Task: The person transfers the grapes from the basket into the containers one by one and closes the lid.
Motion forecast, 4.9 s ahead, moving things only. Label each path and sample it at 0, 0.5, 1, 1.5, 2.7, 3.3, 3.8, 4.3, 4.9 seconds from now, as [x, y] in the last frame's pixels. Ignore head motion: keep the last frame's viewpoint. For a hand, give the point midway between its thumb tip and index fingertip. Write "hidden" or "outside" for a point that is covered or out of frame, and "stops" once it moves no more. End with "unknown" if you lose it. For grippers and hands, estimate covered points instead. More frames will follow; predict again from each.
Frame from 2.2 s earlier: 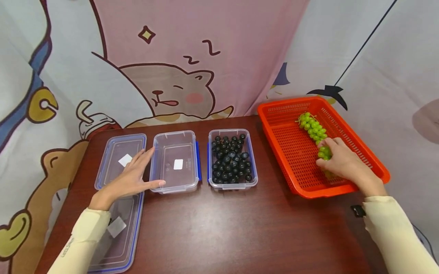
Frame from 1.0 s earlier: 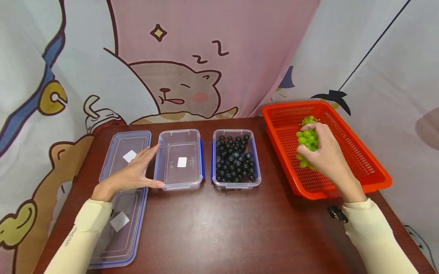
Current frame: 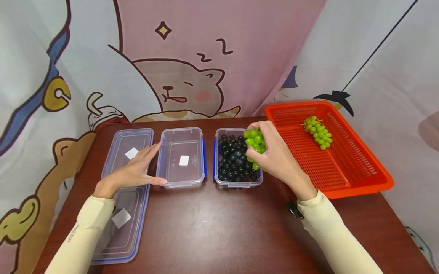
bunch of green grapes: [255, 147] [230, 151] [214, 152] [193, 155] [175, 165] [174, 176] [174, 175] [177, 171] [183, 171]
right hand: [253, 140] [229, 144] [212, 148] [192, 154] [171, 169] [167, 178] [166, 176] [173, 170] [187, 167]

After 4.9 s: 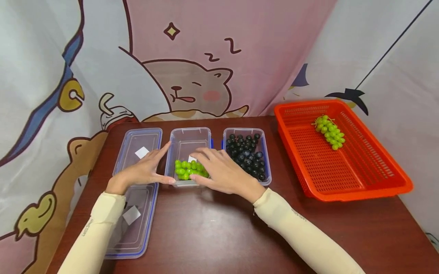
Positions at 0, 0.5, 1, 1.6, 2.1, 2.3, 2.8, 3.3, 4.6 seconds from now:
right hand: [195, 167] [204, 164] [215, 157] [226, 145] [241, 136] [245, 132] [258, 123] [275, 114] [318, 107]

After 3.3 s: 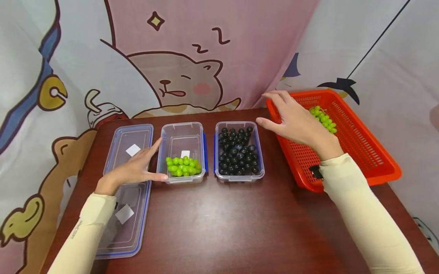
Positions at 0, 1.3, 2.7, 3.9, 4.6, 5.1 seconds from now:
bunch of green grapes: [323, 120] [323, 120] [319, 121] [315, 126] [323, 111] [323, 106]
right hand: [266, 107] [310, 99] [317, 115] [316, 125] [324, 109] [324, 102]

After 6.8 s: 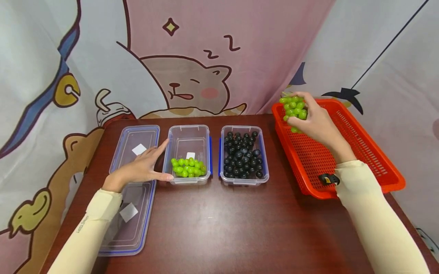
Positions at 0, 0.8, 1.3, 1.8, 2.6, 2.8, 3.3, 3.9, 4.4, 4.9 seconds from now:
bunch of green grapes: [295, 111] [265, 110] [245, 115] [228, 124] [205, 133] [199, 135] [191, 138] [187, 141] [188, 143] [188, 145]
right hand: [295, 106] [264, 105] [244, 111] [226, 121] [204, 133] [199, 136] [191, 140] [187, 144] stops

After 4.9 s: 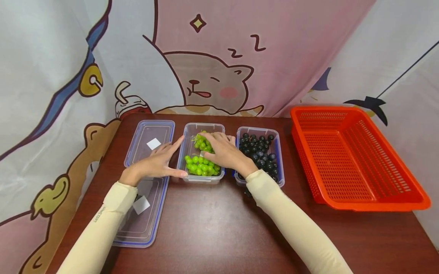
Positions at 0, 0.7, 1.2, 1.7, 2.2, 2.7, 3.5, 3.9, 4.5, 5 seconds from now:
right hand: [205, 144] [209, 141] [215, 141] [205, 153] [193, 164] [182, 175] [168, 192] [167, 195] stops

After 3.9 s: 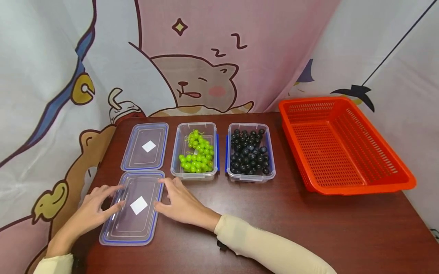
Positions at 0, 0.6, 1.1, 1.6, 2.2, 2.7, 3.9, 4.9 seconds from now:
clear plastic lid with blue rim: [139, 205] [145, 206] [140, 204] [139, 196] [150, 182] [164, 176] [193, 160] [215, 154]
left hand: [129, 197] [128, 200] [124, 196] [121, 187] [129, 172] [143, 168] [173, 151] [196, 143]
right hand: [161, 193] [163, 197] [163, 195] [164, 188] [175, 172] [188, 165] [218, 150] [241, 144]

